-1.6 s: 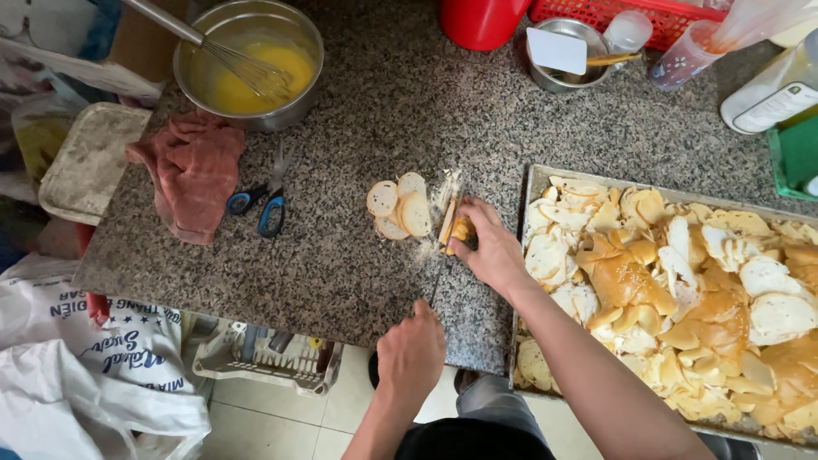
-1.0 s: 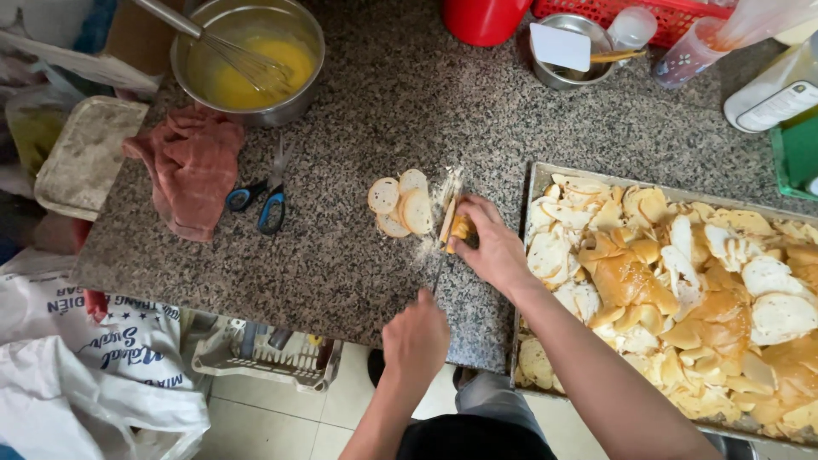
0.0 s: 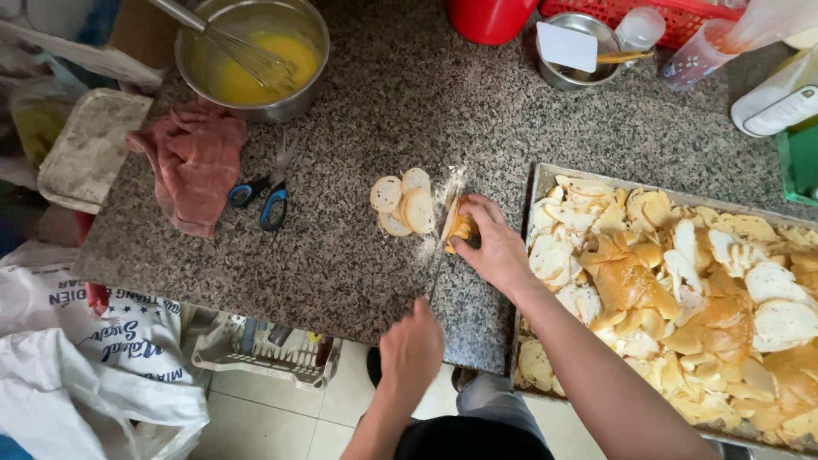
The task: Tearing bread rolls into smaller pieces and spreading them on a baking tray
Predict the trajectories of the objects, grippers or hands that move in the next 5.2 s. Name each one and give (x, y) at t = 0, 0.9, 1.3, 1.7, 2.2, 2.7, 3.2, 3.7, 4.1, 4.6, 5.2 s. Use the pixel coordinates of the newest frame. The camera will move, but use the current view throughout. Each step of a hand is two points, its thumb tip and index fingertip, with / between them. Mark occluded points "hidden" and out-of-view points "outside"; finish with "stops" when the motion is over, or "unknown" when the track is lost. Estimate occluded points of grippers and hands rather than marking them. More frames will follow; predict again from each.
long serrated knife: (437, 268) (429, 284) (428, 282) (428, 287) (421, 294) (444, 269) (444, 270) (439, 280) (439, 283) (439, 275) (441, 252)
left hand: (432, 320)/(423, 314) (430, 347)/(414, 333) (423, 336)/(413, 337) (419, 345)/(407, 334) (415, 359)/(401, 349) (440, 319)/(427, 316) (441, 318)/(429, 325) (437, 333)/(419, 316) (437, 344)/(421, 324) (436, 335)/(421, 315) (438, 299)/(430, 301)

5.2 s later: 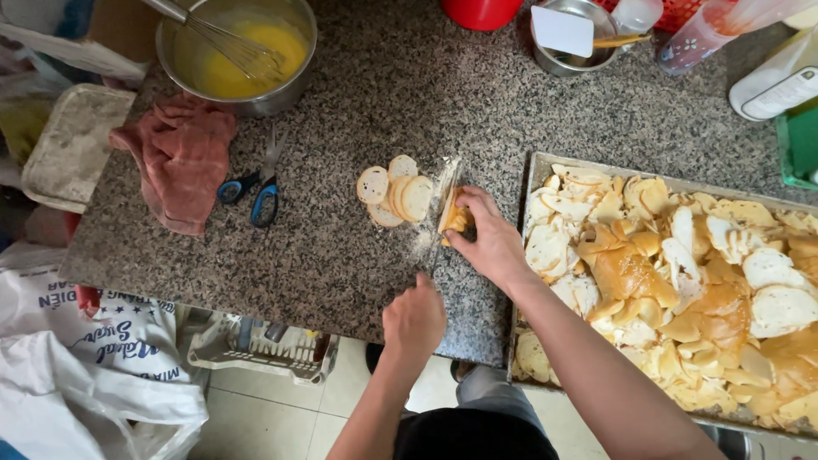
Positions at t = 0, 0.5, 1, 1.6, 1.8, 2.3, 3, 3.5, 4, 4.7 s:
long serrated knife: (437, 245) (431, 269) (422, 294) (418, 283) (411, 273) (442, 261) (443, 256) (444, 252) (439, 258) (436, 259)
left hand: (435, 293)/(426, 296) (424, 322)/(411, 307) (415, 355)/(401, 340) (417, 338)/(411, 346) (410, 320)/(403, 327) (443, 311)/(427, 308) (439, 305)/(431, 301) (438, 305)/(425, 288) (431, 305)/(424, 307) (436, 314)/(424, 302)

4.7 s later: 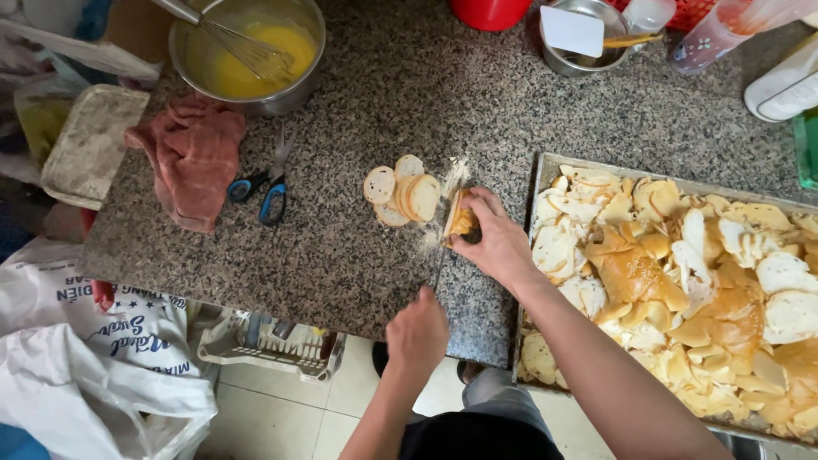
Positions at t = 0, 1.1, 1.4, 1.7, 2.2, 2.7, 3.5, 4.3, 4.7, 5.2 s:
long serrated knife: (441, 259) (422, 309) (401, 277) (360, 287) (338, 273) (361, 261) (487, 265) (600, 296) (613, 293) (619, 298)
bunch of round bread slices: (401, 192) (401, 192) (401, 192) (401, 192) (388, 199) (385, 199) (586, 205) outside stops
large golden bread roll: (730, 308) (730, 308) (730, 308) (730, 308) (730, 308) (730, 308) (730, 308) (730, 308) (730, 308) (753, 298)
left hand: (441, 314)/(429, 302) (415, 371)/(406, 375) (405, 327)/(397, 333) (369, 324)/(358, 334) (330, 318)/(344, 338) (350, 292)/(358, 320) (469, 293)/(470, 329) (572, 343)/(561, 368) (590, 343)/(578, 365) (595, 349)/(576, 367)
right hand: (449, 243)/(461, 210) (448, 241)/(461, 210) (451, 242)/(463, 213) (436, 228)/(456, 183) (419, 225)/(384, 157) (405, 226)/(393, 181) (555, 239)/(569, 172) (803, 289)/(796, 270) (741, 316)/(759, 295) (733, 315)/(798, 282)

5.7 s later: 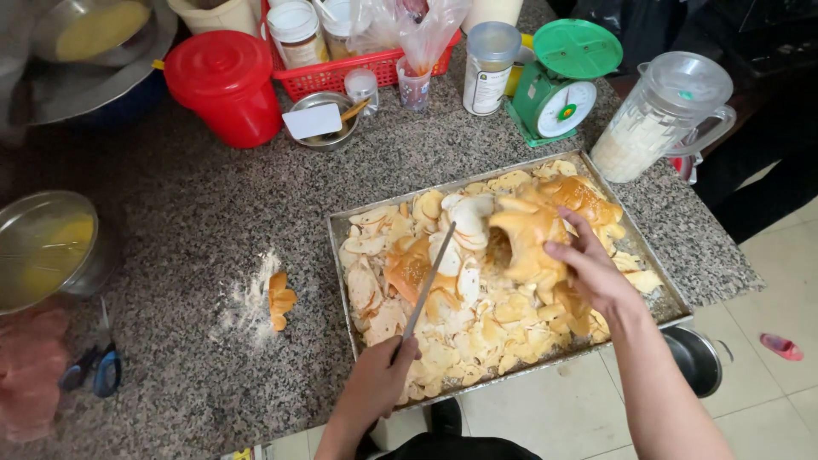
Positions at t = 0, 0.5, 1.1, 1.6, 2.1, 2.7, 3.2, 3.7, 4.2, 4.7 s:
long serrated knife: (426, 287) (459, 296) (452, 271) (442, 279) (413, 318) (187, 380) (158, 418) (248, 347) (281, 338) (282, 342)
bunch of round bread slices: (461, 238) (461, 238) (480, 233) (481, 237) hidden hidden hidden hidden hidden hidden
large golden bread roll: (529, 240) (564, 201) (600, 215) (594, 212) (480, 194) (208, 260) (170, 242) stops
left hand: (414, 337)/(422, 364) (441, 343)/(445, 365) (456, 307)/(446, 330) (424, 330)/(428, 354) (408, 372)/(397, 403) (194, 428)/(212, 441) outside (253, 385)/(248, 400) (291, 376)/(288, 389) (293, 378)/(292, 392)
right hand: (546, 250)/(555, 213) (585, 205)/(564, 199) (627, 216)/(601, 211) (620, 214)/(592, 203) (501, 190)/(484, 185) (208, 250)/(235, 236) (184, 238)/(207, 218) (311, 297)/(309, 282) (291, 310)/(293, 291) (293, 319)/(287, 285)

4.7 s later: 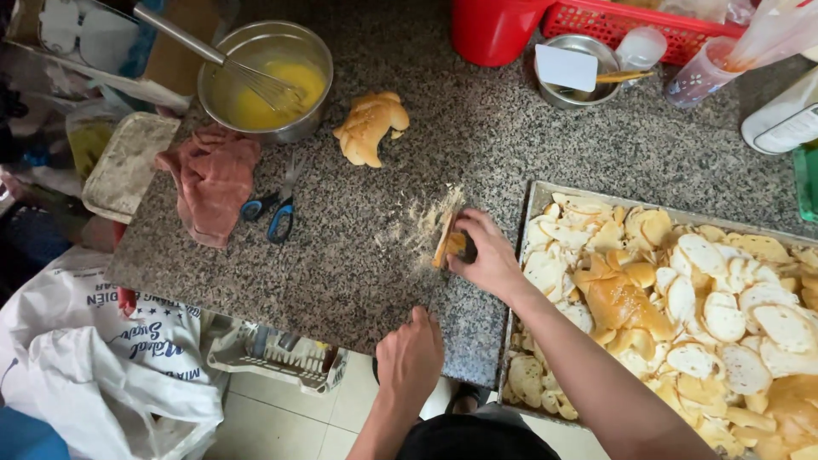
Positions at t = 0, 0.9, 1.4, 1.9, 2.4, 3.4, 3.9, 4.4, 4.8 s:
left hand: (433, 319)/(424, 329) (427, 327)/(420, 328) (428, 326)/(425, 338) (428, 317)/(420, 316) (433, 310)/(425, 311) (419, 339)/(411, 330) (419, 336)/(413, 334) (431, 324)/(419, 330) (424, 344)/(414, 342)

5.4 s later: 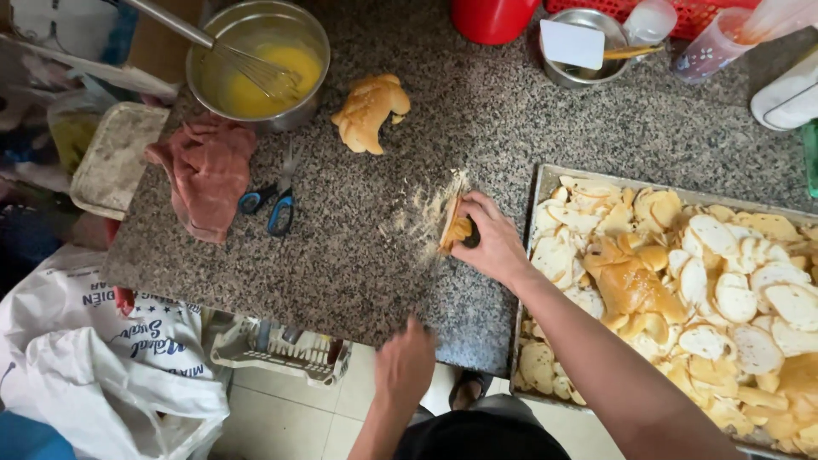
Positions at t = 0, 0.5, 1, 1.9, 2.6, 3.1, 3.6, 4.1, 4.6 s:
long serrated knife: (429, 284) (426, 292) (437, 269) (444, 269) (442, 272) (438, 277) (440, 271) (441, 263) (442, 257)
left hand: (430, 335)/(417, 335) (429, 350)/(416, 350) (429, 313)/(427, 324) (439, 317)/(428, 322) (433, 321)/(427, 319) (429, 330)/(417, 312) (437, 321)/(425, 323) (434, 310)/(430, 318) (439, 307)/(432, 307)

